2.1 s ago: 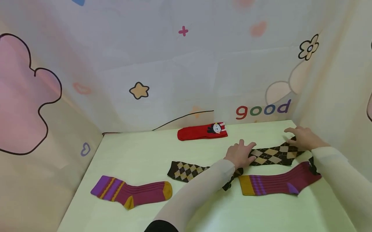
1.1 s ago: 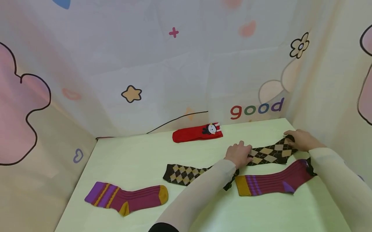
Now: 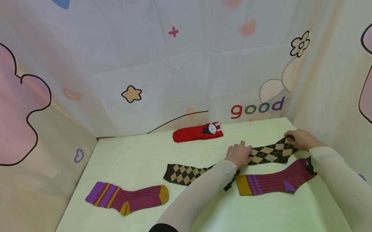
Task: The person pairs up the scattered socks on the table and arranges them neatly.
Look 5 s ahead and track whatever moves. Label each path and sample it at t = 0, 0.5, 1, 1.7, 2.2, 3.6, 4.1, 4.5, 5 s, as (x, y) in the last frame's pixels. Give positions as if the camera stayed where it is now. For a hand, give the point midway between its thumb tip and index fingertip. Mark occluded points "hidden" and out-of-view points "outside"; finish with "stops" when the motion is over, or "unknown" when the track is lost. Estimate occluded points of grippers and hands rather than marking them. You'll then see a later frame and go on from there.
brown argyle sock: (269, 153) (269, 153) (270, 154) (271, 155) (271, 152) (263, 150) (258, 151) (252, 151) (244, 151)
left hand: (249, 154) (249, 154) (249, 154) (247, 153) (246, 150) (237, 147) (230, 147) (223, 147) (215, 147)
right hand: (283, 138) (282, 138) (282, 137) (285, 136) (286, 131) (283, 131) (282, 131) (277, 134) (270, 134)

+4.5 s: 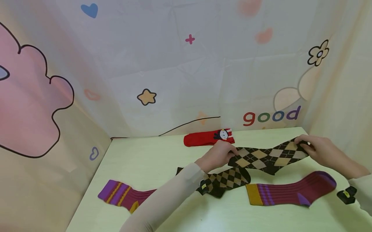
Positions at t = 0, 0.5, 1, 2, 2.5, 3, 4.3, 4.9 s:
brown argyle sock: (266, 159) (257, 158) (248, 158) (229, 158) (223, 161) (218, 164) (214, 173) (214, 177)
left hand: (235, 153) (227, 153) (218, 152) (201, 153) (195, 154) (190, 157) (185, 163) (185, 167)
right hand: (292, 142) (285, 143) (276, 143) (259, 146) (252, 149) (248, 152) (242, 159) (241, 162)

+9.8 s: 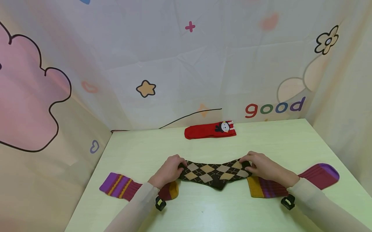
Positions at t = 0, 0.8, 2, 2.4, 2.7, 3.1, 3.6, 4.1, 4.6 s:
brown argyle sock: (216, 173) (215, 174) (214, 174) (214, 174) (214, 175) (214, 174) (214, 173) (214, 168) (214, 162)
left hand: (188, 164) (189, 159) (202, 173) (202, 175) (203, 176) (202, 175) (201, 173) (201, 168) (201, 162)
right hand: (240, 163) (238, 162) (227, 172) (228, 175) (228, 176) (228, 176) (229, 174) (229, 168) (228, 161)

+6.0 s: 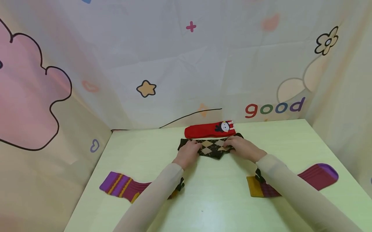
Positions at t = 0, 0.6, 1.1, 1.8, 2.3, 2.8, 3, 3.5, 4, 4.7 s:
left hand: (201, 148) (201, 145) (201, 145) (201, 146) (199, 148) (195, 149) (191, 148) (181, 147) (169, 151) (147, 158)
right hand: (226, 148) (226, 145) (226, 145) (225, 145) (225, 145) (220, 145) (218, 146) (207, 152) (198, 158) (188, 165)

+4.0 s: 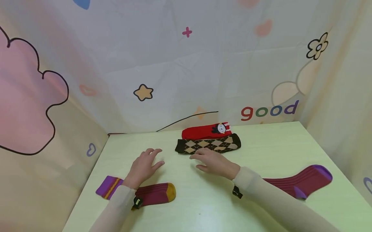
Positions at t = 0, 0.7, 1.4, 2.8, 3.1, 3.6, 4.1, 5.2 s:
left hand: (167, 154) (144, 161) (129, 169) (127, 178) (126, 178) (126, 178) (126, 178) (118, 174)
right hand: (195, 160) (186, 167) (175, 173) (164, 186) (164, 189) (164, 189) (164, 190) (166, 187)

